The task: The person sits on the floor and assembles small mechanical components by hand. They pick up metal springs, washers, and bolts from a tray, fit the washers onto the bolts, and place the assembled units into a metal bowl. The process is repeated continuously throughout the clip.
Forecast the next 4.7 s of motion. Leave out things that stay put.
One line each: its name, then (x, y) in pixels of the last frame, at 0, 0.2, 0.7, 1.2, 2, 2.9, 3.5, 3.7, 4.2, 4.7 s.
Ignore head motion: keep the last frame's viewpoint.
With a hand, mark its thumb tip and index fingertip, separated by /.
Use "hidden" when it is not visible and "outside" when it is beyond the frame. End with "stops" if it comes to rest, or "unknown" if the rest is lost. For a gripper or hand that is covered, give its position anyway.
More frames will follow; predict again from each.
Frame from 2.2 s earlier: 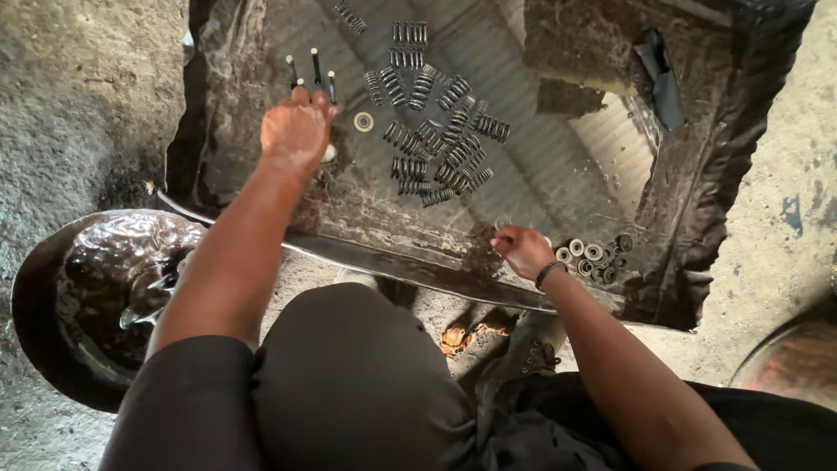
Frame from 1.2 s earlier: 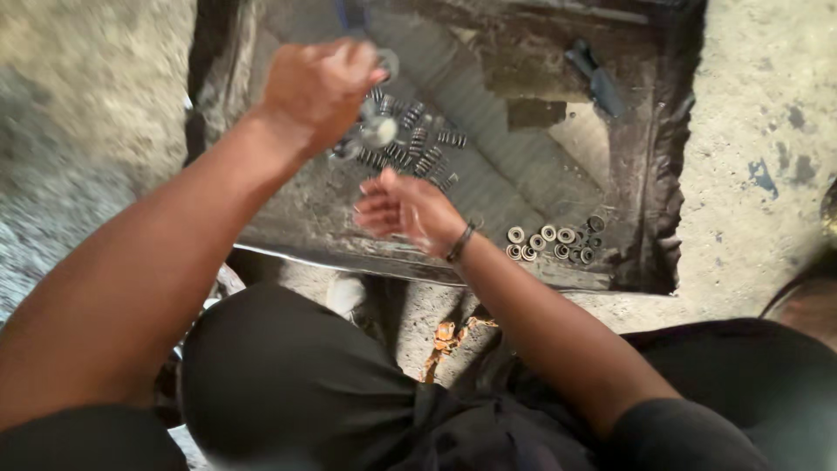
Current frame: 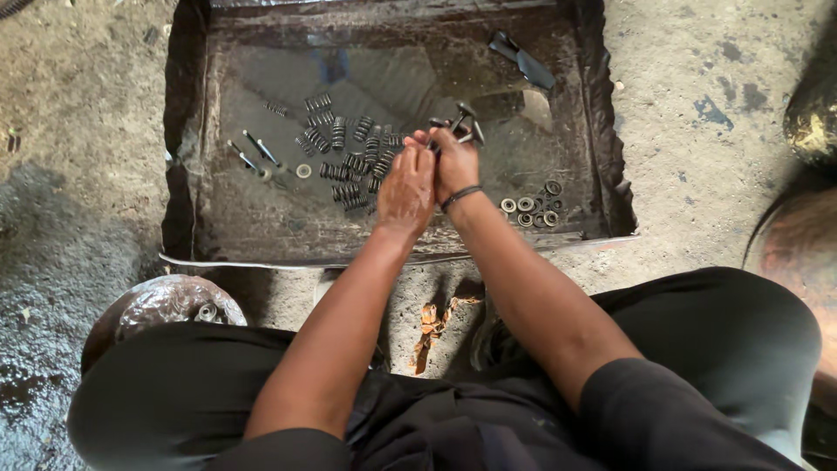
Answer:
bunch of engine valves: (452, 130) (445, 140) (404, 157) (403, 157) (409, 186) (362, 185) (361, 176) (356, 175) (365, 179) (366, 175)
left hand: (426, 172)/(426, 154) (416, 163)/(416, 153) (402, 165)/(391, 150) (404, 172)/(400, 164) (414, 192)/(412, 182) (377, 188)/(373, 194) (378, 181)/(375, 175) stops
right hand: (433, 132)/(433, 131) (421, 148)/(418, 144) (388, 178)/(392, 155) (406, 145)/(400, 131) (430, 136)/(415, 154) (376, 153)/(365, 152) (424, 150)/(415, 163) (397, 143)/(389, 140) (431, 154)/(421, 165) (477, 138)/(475, 145)

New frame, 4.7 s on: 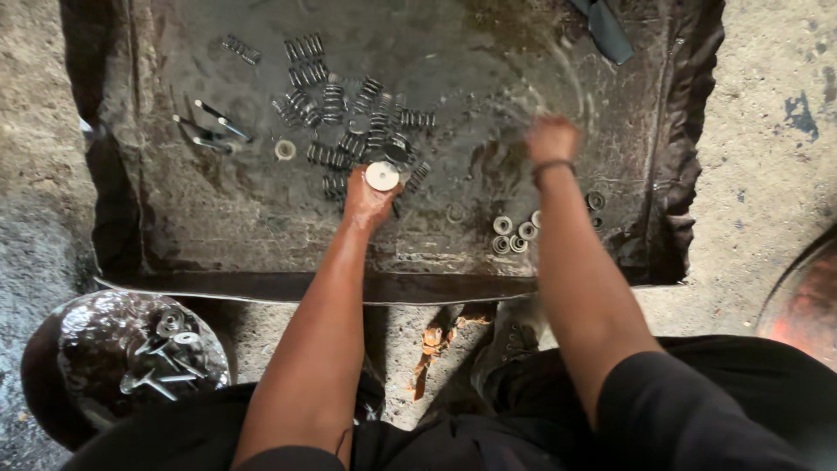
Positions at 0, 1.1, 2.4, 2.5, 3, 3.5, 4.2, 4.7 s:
bunch of engine valves: (385, 173) (423, 185) (372, 182) (376, 184) (378, 180) (377, 193) (464, 132) (468, 124)
left hand: (403, 184)/(393, 176) (427, 192)/(421, 184) (393, 176)/(393, 174) (394, 178)/(394, 174) (395, 188)/(395, 177) (398, 172)/(406, 167) (449, 134)/(448, 127) (467, 129)/(465, 112)
right hand: (516, 124)/(513, 130) (410, 145)/(411, 159) (525, 159)/(518, 167) (477, 153)/(467, 170) (519, 114)/(515, 115) (394, 145)/(389, 164) (452, 100)/(445, 112) (477, 120)/(465, 105)

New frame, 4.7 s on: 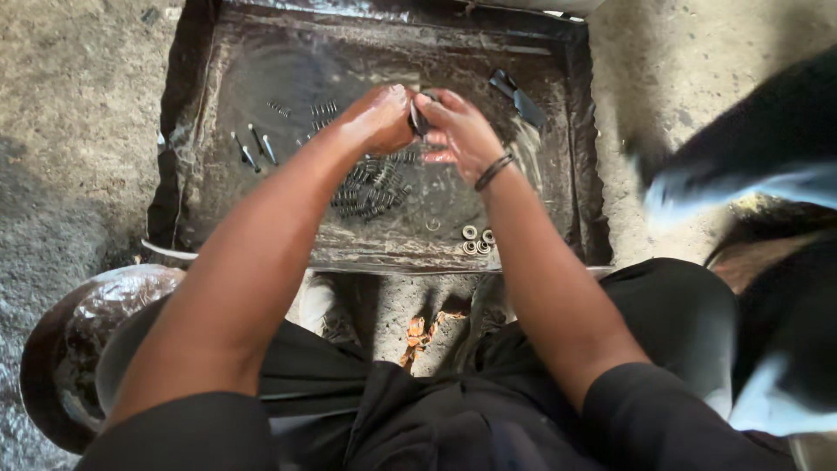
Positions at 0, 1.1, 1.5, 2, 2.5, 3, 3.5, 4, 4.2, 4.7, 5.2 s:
bunch of engine valves: (420, 116) (430, 138) (429, 138) (429, 140) (430, 141) (429, 143) (427, 144) (425, 138) (428, 130) (425, 117) (299, 219)
left hand: (420, 125)/(419, 117) (428, 147)/(422, 145) (428, 151)/(422, 148) (428, 154)/(423, 154) (426, 155)/(426, 155) (434, 157)/(421, 154) (431, 157)/(422, 155) (428, 160)/(419, 145) (427, 153)/(419, 138) (424, 135)/(424, 126) unknown
right hand: (424, 100)/(417, 100) (420, 115)/(423, 121) (420, 116)/(424, 122) (420, 118)/(424, 124) (421, 120)/(425, 123) (421, 122)/(425, 126) (420, 124)/(422, 130) (417, 122)/(422, 114) (419, 116)/(426, 106) (448, 100)/(436, 110) (435, 195)/(437, 193)

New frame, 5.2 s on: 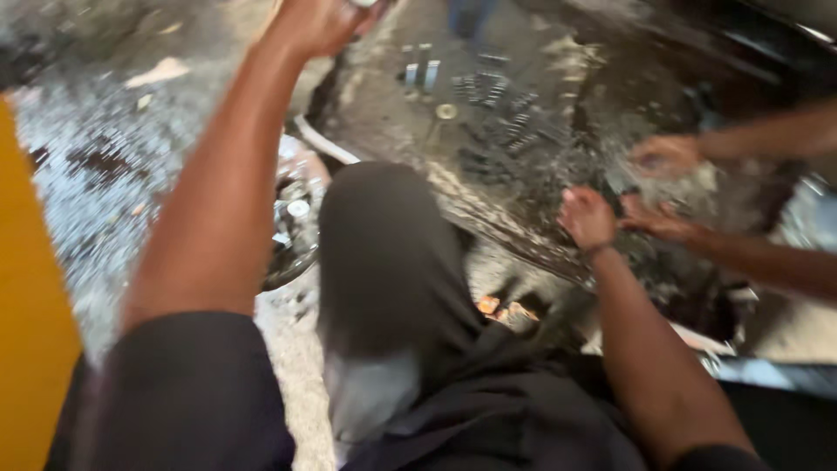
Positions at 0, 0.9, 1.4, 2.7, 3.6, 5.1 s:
bunch of engine valves: (440, 163) (245, 211) (237, 210) (230, 223) (232, 223) (239, 221)
right hand: (572, 197)/(574, 195) (539, 214)/(541, 217) (543, 218)/(547, 219) (529, 221)/(533, 226) (526, 221)/(531, 225) (526, 228)/(532, 230)

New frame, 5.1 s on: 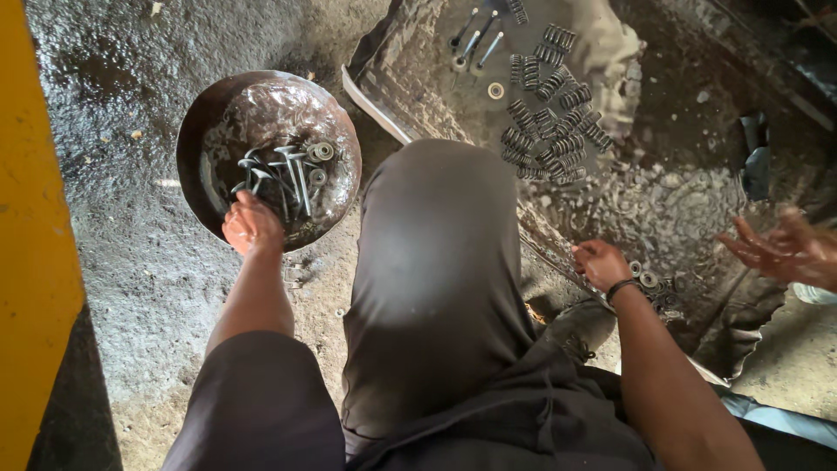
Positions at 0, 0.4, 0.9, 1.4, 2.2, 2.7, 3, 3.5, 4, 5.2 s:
bunch of engine valves: (476, 42) (476, 42) (476, 42) (476, 42) (440, 53) (468, 89) (552, 196) (586, 254) (579, 219) (510, 182)
left hand: (254, 205)/(250, 209) (253, 207)/(246, 208) (280, 187)/(266, 184) (501, 19)/(499, 2) (452, 70)/(454, 49) (454, 108)/(450, 90) (546, 217)/(537, 210) (596, 274)/(596, 267) (592, 248)/(594, 230) (523, 206)/(526, 190)
right hand: (573, 248)/(576, 250) (572, 245)/(575, 249) (568, 245)/(573, 250) (573, 237)/(578, 246) (579, 224)/(576, 224) (585, 224)/(579, 228) (626, 198)/(606, 203) (626, 232)/(608, 232) (658, 244)/(624, 237) (625, 179)/(602, 177)

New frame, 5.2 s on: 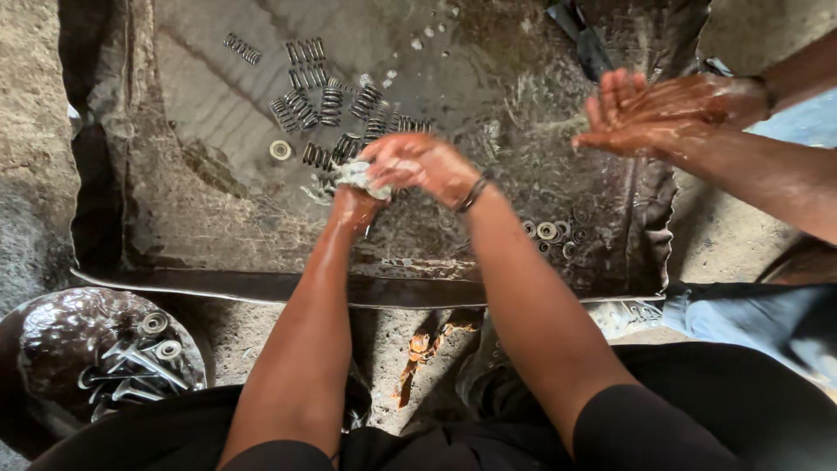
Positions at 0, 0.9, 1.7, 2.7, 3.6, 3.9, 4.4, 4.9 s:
bunch of engine valves: (362, 183) (364, 182) (376, 178) (447, 150) (470, 150) (470, 145) (491, 136) (486, 132)
left hand: (384, 197)/(377, 181) (386, 197)/(382, 188) (388, 160)/(389, 151) (468, 164)/(471, 143) (468, 142)/(469, 144) (469, 139)/(474, 141) (482, 152)/(492, 141) (484, 141)/(492, 143)
right hand: (401, 144)/(386, 154) (448, 137)/(440, 128) (370, 148)/(363, 157) (438, 193)/(446, 202) (477, 182)/(471, 184) (473, 178)/(472, 175) (490, 166)/(490, 158) (480, 176)/(489, 154)

